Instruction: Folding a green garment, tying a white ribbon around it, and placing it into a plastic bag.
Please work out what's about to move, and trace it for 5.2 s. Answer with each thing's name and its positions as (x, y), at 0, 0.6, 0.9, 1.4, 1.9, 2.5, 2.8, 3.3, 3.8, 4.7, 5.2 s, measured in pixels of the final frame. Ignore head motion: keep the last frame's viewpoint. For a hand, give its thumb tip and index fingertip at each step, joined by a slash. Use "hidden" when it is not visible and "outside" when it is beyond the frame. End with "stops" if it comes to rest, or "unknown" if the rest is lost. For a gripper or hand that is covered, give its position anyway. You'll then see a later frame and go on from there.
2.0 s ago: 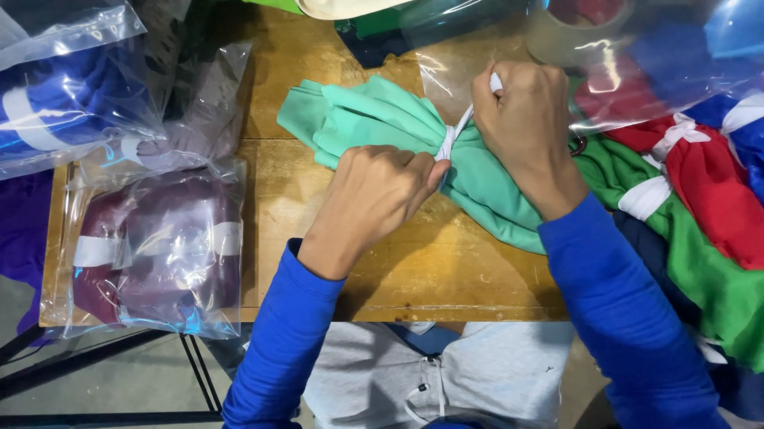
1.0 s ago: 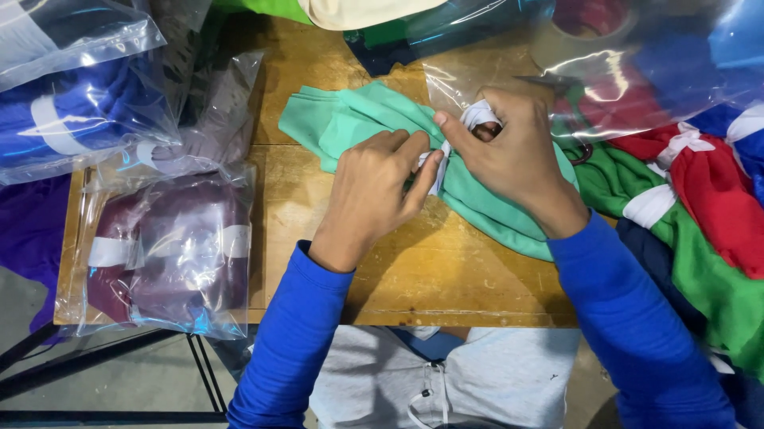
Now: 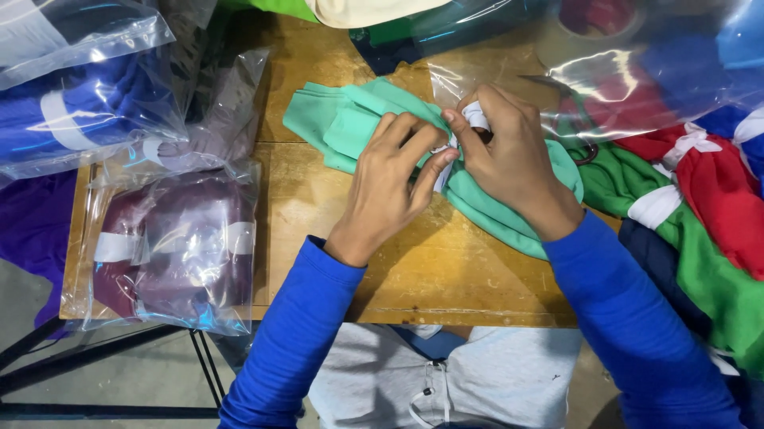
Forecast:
white ribbon: (451, 148) (445, 156) (448, 159) (455, 157) (459, 158) (449, 157) (446, 143) (441, 155) (438, 159) (447, 152) (448, 151)
left hand: (453, 150)/(443, 149) (447, 142)/(438, 146) (450, 141)/(440, 148) (421, 156)/(435, 161) (448, 153)/(445, 166) (455, 142)/(452, 142) (452, 143)/(441, 90) (455, 144)/(442, 139) (458, 137)/(442, 129) (458, 155)/(435, 156) (447, 138)/(423, 144)
right hand: (446, 111)/(465, 124) (447, 100)/(459, 131) (463, 86)/(466, 151) (488, 69)/(479, 129) (485, 74)/(477, 131) (473, 120)/(449, 127) (457, 124)/(454, 102) (449, 129)/(450, 116) (442, 146)/(441, 143) (457, 125)/(459, 131) (456, 127)/(455, 134)

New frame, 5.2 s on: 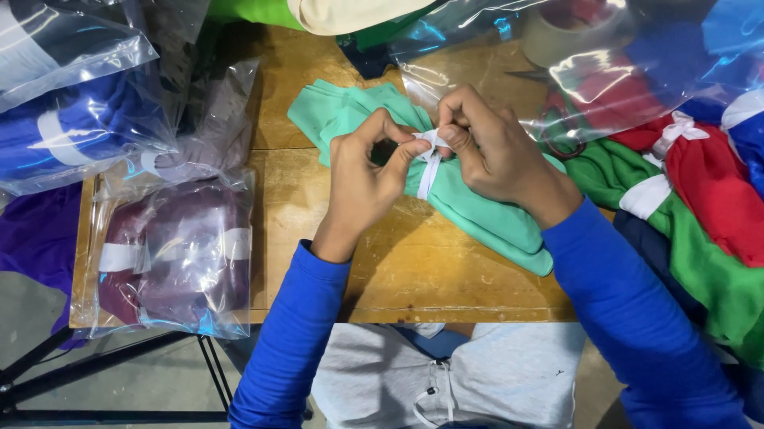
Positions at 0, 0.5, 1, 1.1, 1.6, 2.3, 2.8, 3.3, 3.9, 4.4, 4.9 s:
left hand: (429, 138)/(406, 145) (431, 140)/(411, 144) (431, 146)/(415, 146) (433, 145)/(416, 146) (425, 137)/(411, 144) (418, 148)/(427, 140) (431, 163)/(419, 162) (434, 153)/(417, 156) (429, 145)/(421, 156) (421, 143)/(414, 154) (425, 141)/(411, 159)
right hand: (438, 126)/(438, 133) (440, 127)/(440, 136) (432, 135)/(418, 136) (427, 150)/(417, 136) (427, 134)/(433, 137) (432, 132)/(434, 132) (429, 132)/(430, 135) (430, 121)/(429, 125) (427, 123)/(429, 124) (435, 141)/(425, 133) (437, 142)/(433, 149)

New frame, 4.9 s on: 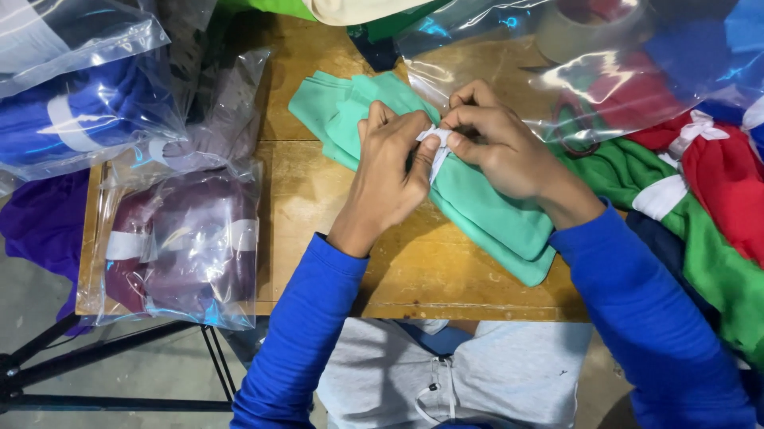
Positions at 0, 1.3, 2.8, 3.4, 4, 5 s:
mint green folded garment: (425, 169) (421, 168) (416, 166) (413, 163) (410, 162) (424, 163)
white ribbon: (436, 143) (428, 142) (424, 144) (416, 151) (418, 146) (433, 139)
left hand: (438, 136)/(423, 153) (426, 132)/(425, 134) (419, 130)/(431, 131) (416, 135)/(432, 139) (416, 128)/(434, 128) (422, 122)/(408, 81)
right hand: (448, 138)/(444, 145) (436, 145)/(437, 133) (437, 133)/(430, 133) (432, 138)/(427, 140) (431, 133)/(433, 135) (441, 120)/(431, 119)

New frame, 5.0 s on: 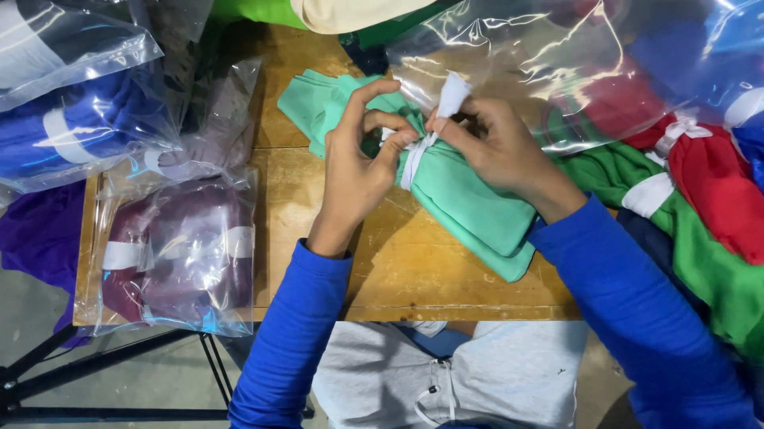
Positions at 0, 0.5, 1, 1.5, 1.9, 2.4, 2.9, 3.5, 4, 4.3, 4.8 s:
mint green folded garment: (415, 167) (414, 166) (416, 175) (428, 184) (440, 189) (443, 185) (438, 180) (436, 181) (430, 178) (420, 176) (418, 176)
white ribbon: (424, 143) (423, 146) (430, 156) (446, 165) (463, 161) (469, 164) (466, 148) (456, 157) (441, 147) (433, 147) (422, 148)
left hand: (412, 127)/(397, 87) (410, 148)/(408, 147) (403, 152)/(401, 160) (461, 170)/(417, 186) (476, 179)/(433, 194) (483, 198)/(446, 209) (461, 170)/(428, 191) (453, 161)/(447, 183) (445, 154)/(440, 121) (432, 143)/(433, 139) (434, 142)/(408, 97)
right hand: (431, 124)/(422, 123) (431, 114)/(419, 130) (434, 122)/(431, 158) (447, 111)/(452, 145) (460, 81)/(475, 121) (478, 64)/(479, 105) (487, 58)/(478, 99) (476, 66)/(461, 107) (469, 112)/(441, 111) (448, 115)/(439, 110) (430, 136)/(418, 120)

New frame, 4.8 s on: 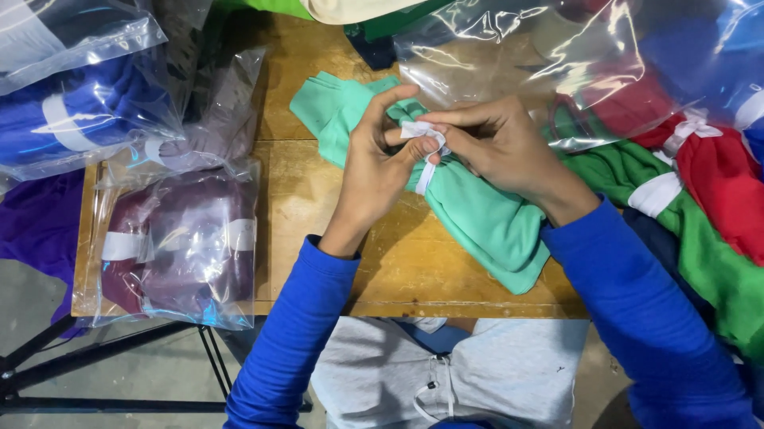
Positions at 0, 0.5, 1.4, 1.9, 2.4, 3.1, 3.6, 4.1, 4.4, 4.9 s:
white ribbon: (430, 143) (428, 151) (429, 151) (431, 150) (432, 147) (437, 143) (437, 144) (444, 148) (446, 148) (439, 151)
left hand: (442, 137)/(417, 91) (439, 129)/(424, 122) (440, 129)/(422, 129) (438, 128)/(425, 131) (436, 128)/(430, 135) (434, 136)/(422, 147) (423, 137)/(437, 133) (439, 147)/(442, 144) (443, 151)/(436, 147) (439, 156)/(434, 136)
right hand: (437, 131)/(426, 115) (427, 142)/(413, 121) (432, 139)/(429, 129) (435, 127)/(433, 129) (435, 120)/(439, 128) (441, 114)/(446, 120) (440, 114)/(447, 121) (442, 119)/(444, 127) (438, 121)/(442, 129) (431, 134)/(433, 136)

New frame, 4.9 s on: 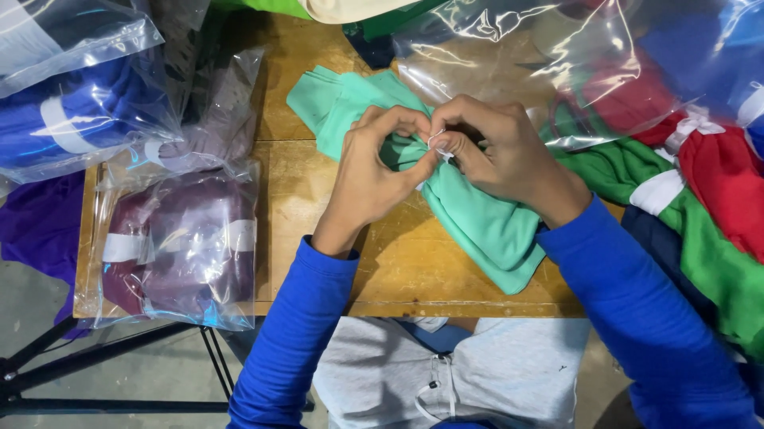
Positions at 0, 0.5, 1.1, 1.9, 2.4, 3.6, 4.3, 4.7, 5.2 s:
mint green folded garment: (420, 169) (418, 166) (415, 162) (419, 167) (417, 163) (429, 171) (441, 186) (446, 196) (436, 183)
white ribbon: (438, 149) (420, 148) (428, 135) (426, 137) (428, 137) (440, 151) (457, 168) (468, 180) (449, 160)
left hand: (439, 154)/(433, 135) (433, 159)/(429, 134) (425, 139)/(434, 129) (421, 140)/(433, 133) (421, 137)/(429, 139) (447, 157)/(432, 172) (463, 178)/(454, 184) (469, 192)/(466, 191) (446, 159)/(438, 171)
right hand: (430, 132)/(432, 134) (425, 143)/(424, 148) (433, 145)/(433, 115) (439, 133)/(425, 109) (439, 131)/(432, 119) (446, 140)/(445, 151) (455, 155)/(459, 168) (463, 168)/(476, 182) (453, 135)/(459, 161)

